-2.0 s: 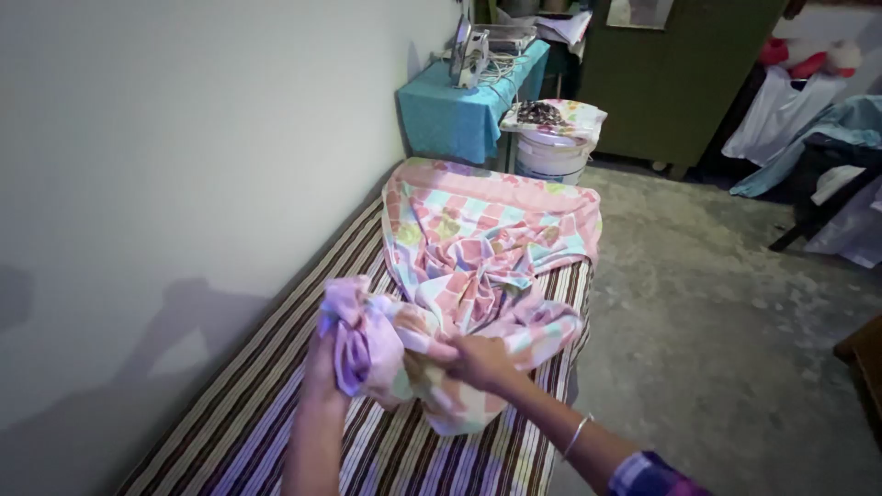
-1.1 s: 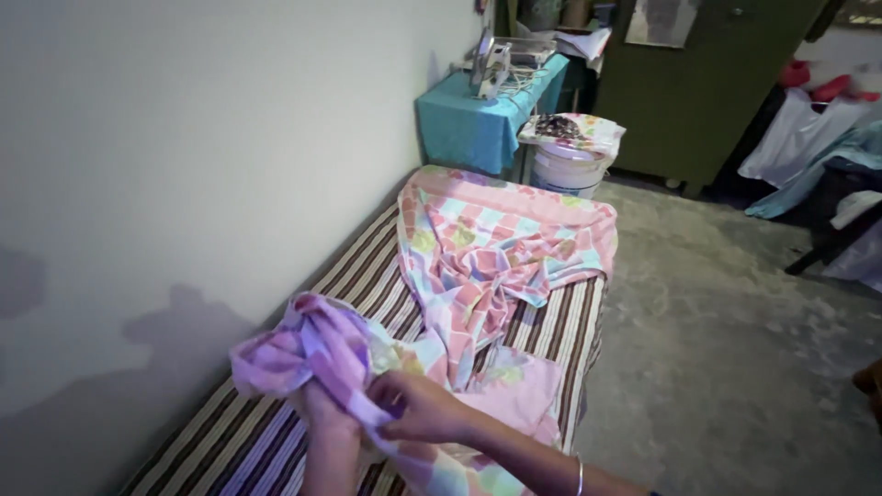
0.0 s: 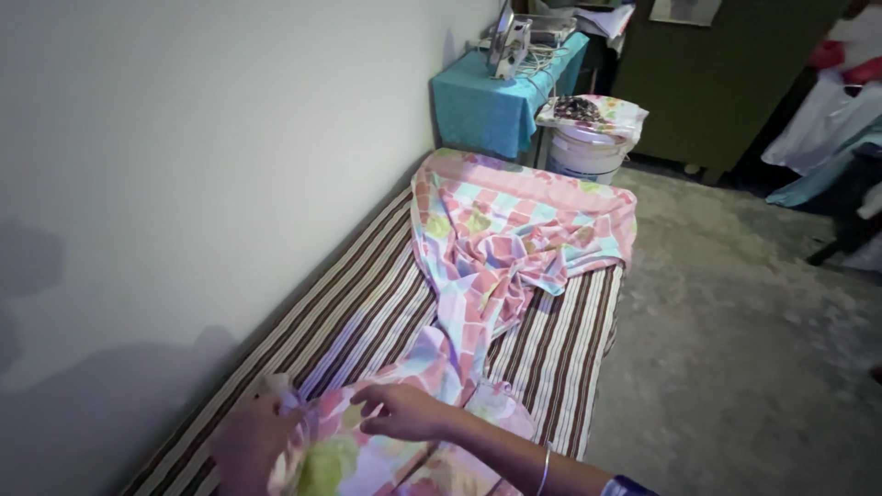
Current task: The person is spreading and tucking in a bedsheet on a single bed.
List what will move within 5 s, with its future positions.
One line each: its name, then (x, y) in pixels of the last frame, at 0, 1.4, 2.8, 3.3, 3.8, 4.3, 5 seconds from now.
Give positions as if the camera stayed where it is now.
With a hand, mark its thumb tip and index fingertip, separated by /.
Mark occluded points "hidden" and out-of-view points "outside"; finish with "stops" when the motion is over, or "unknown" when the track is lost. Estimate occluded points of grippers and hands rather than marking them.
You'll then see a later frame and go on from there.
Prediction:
pink checkered floral bedsheet: (469, 310) (521, 256) (534, 245) (548, 252) (564, 270) (582, 271) (561, 263)
left hand: (303, 414)/(281, 409) (477, 313)/(471, 294) (561, 314)/(543, 293) (600, 350)/(596, 349) (635, 390)/(635, 381) (665, 386)/(670, 373) (572, 306)/(568, 289)
right hand: (366, 428)/(355, 401) (514, 313)/(516, 299) (551, 314)/(546, 323) (611, 308)/(592, 318) (691, 350)/(693, 353) (722, 366)/(757, 370) (583, 298)/(581, 287)

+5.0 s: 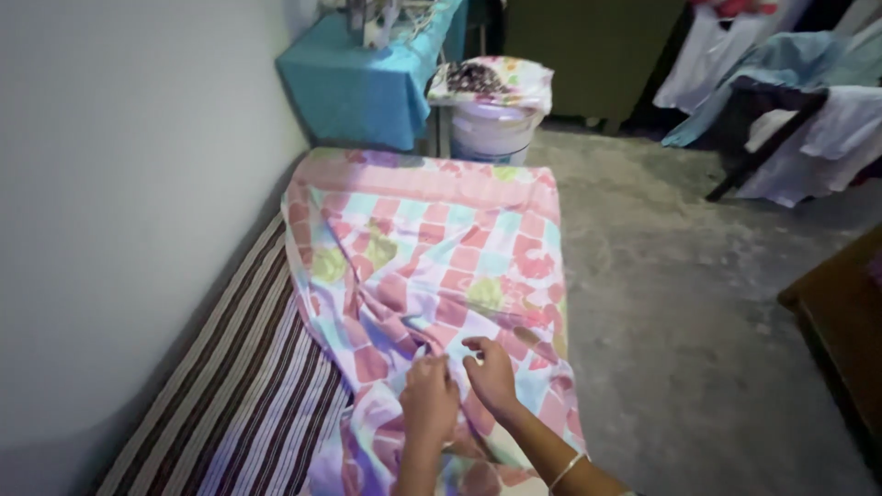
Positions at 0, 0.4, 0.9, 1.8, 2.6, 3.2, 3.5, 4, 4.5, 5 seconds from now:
pink checkered floral bedsheet: (434, 317) (419, 309) (418, 315) (408, 322) (363, 316) (351, 324) (358, 333) (392, 344) (397, 356) (398, 367)
left hand: (453, 383)/(446, 356) (362, 388)/(344, 369) (364, 456)/(345, 416) (255, 394)/(275, 392) (152, 410)/(146, 403) (186, 436)/(171, 409) (256, 451)/(251, 426) outside/(388, 452) outside outside
right hand: (469, 358)/(466, 341) (381, 368)/(379, 352) (346, 415)/(357, 390) (277, 420)/(285, 415) (210, 444)/(211, 403) (188, 461)/(169, 417) (252, 460)/(245, 414) outside/(404, 448) outside outside

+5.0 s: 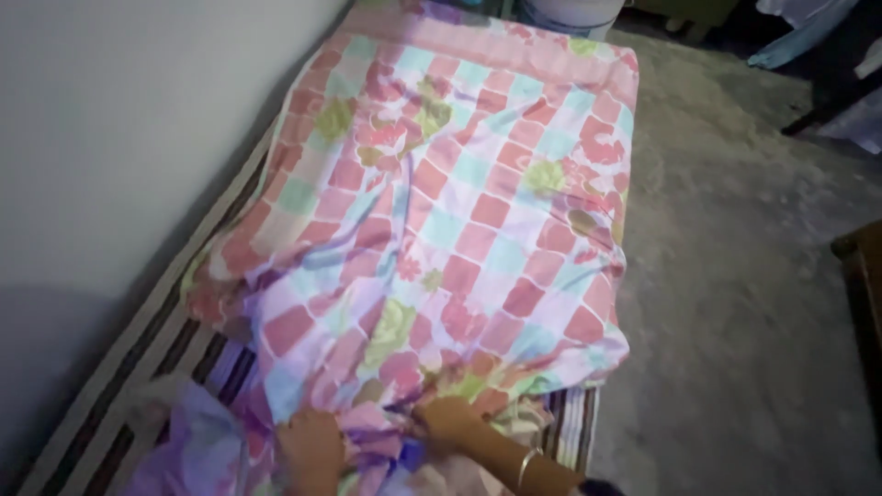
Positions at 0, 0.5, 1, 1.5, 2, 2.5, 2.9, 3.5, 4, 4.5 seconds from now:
pink checkered floral bedsheet: (420, 255) (431, 307) (424, 329) (433, 313) (449, 303) (449, 301) (468, 320) (461, 310) (452, 302) (452, 340)
left hand: (336, 431)/(327, 427) (459, 482)/(451, 415) (450, 477)/(442, 479) (555, 494)/(532, 464) (538, 490)/(526, 484) outside/(540, 487) outside/(532, 439) outside/(571, 483) outside (449, 495)/(432, 456)
right hand: (406, 433)/(420, 422) (466, 474)/(460, 415) outside/(500, 463) (545, 466)/(538, 432) (576, 462)/(575, 450) outside (577, 461)/(562, 418) outside outside outside

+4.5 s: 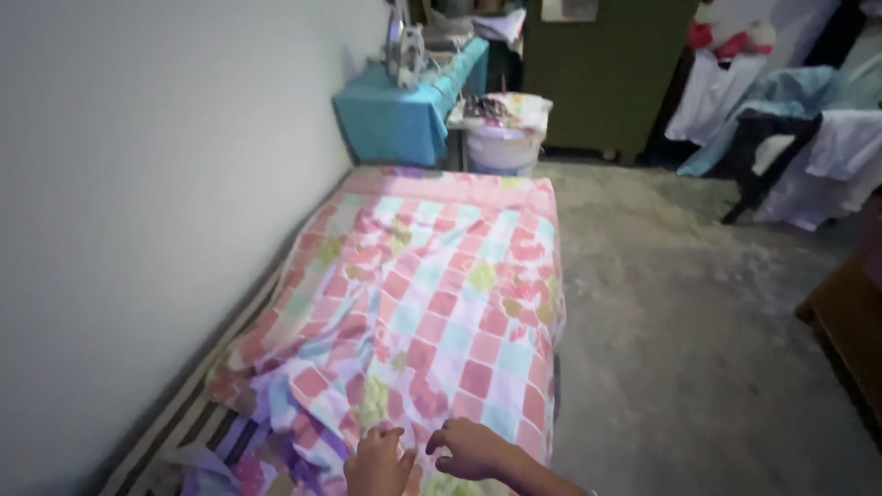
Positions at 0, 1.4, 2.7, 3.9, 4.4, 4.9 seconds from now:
pink checkered floral bedsheet: (407, 331) (417, 268) (426, 273) (455, 257) (453, 245) (456, 243)
left hand: (411, 453)/(400, 428) (439, 358)/(436, 339) (541, 397)/(523, 374) (556, 328)/(550, 317) (566, 334)/(566, 335) (561, 303)/(561, 282)
right hand: (439, 468)/(431, 454) (455, 343)/(451, 326) (552, 346)/(569, 348) (564, 317)/(576, 323) (577, 304)/(575, 311) (593, 305)/(590, 306)

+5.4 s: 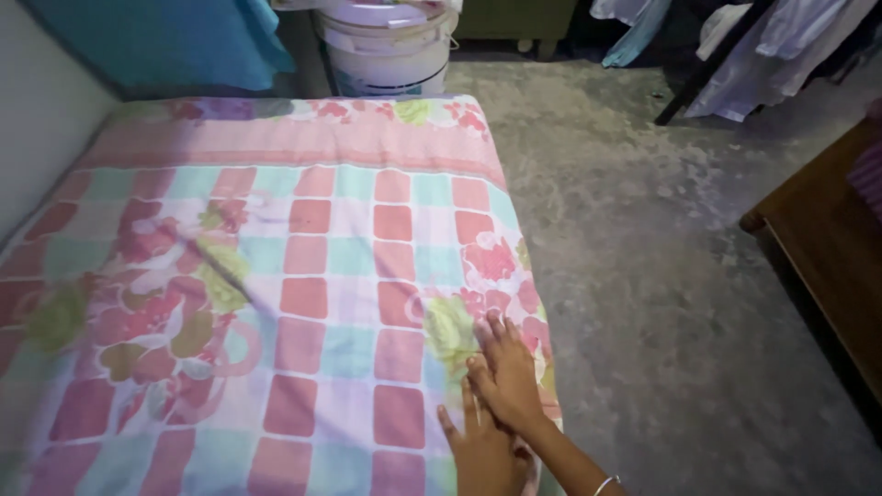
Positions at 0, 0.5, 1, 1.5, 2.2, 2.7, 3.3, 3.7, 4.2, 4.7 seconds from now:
pink checkered floral bedsheet: (289, 303) (264, 316) (255, 331) (245, 362) (239, 417) (228, 438) (214, 424) (219, 424) (224, 474) (210, 486)
left hand: (521, 447)/(503, 384) (465, 488)/(452, 431) (329, 470)/(314, 418) outside/(249, 458) outside/(250, 461) outside/(245, 485) outside outside outside outside
right hand: (479, 357)/(489, 316) (437, 391)/(445, 355) (337, 423)/(341, 380) (259, 463)/(259, 418) (259, 454)/(261, 411) (267, 461)/(267, 416) (262, 451)/(269, 406) outside outside outside

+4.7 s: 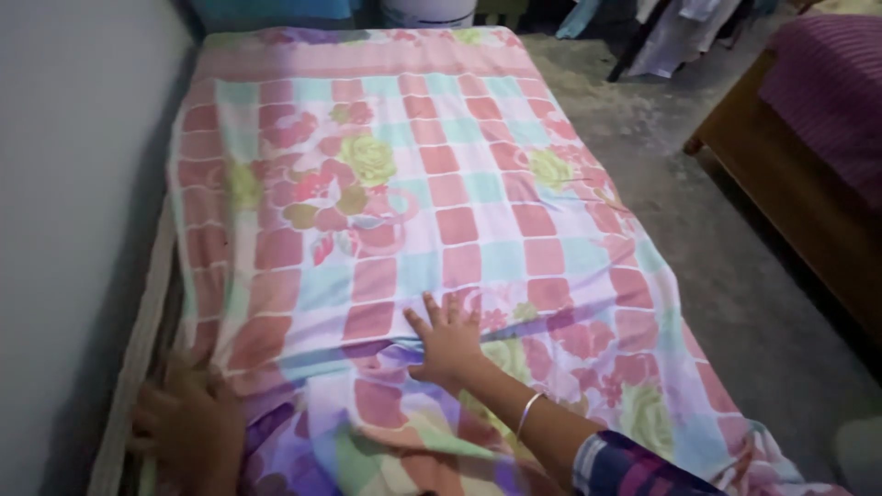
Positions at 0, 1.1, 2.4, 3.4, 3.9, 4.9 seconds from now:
pink checkered floral bedsheet: (427, 276) (372, 309) (352, 309) (338, 234) (333, 243) (338, 229)
left hand: (226, 376)/(193, 360) (84, 404)/(78, 400) (54, 465)/(55, 461) (97, 301)/(98, 323) (66, 298)/(56, 305) (92, 310)/(93, 306)
right hand: (411, 377)/(405, 309) outside/(166, 428) outside (115, 402)/(105, 340) (97, 396)/(95, 333) (80, 265)/(88, 222)

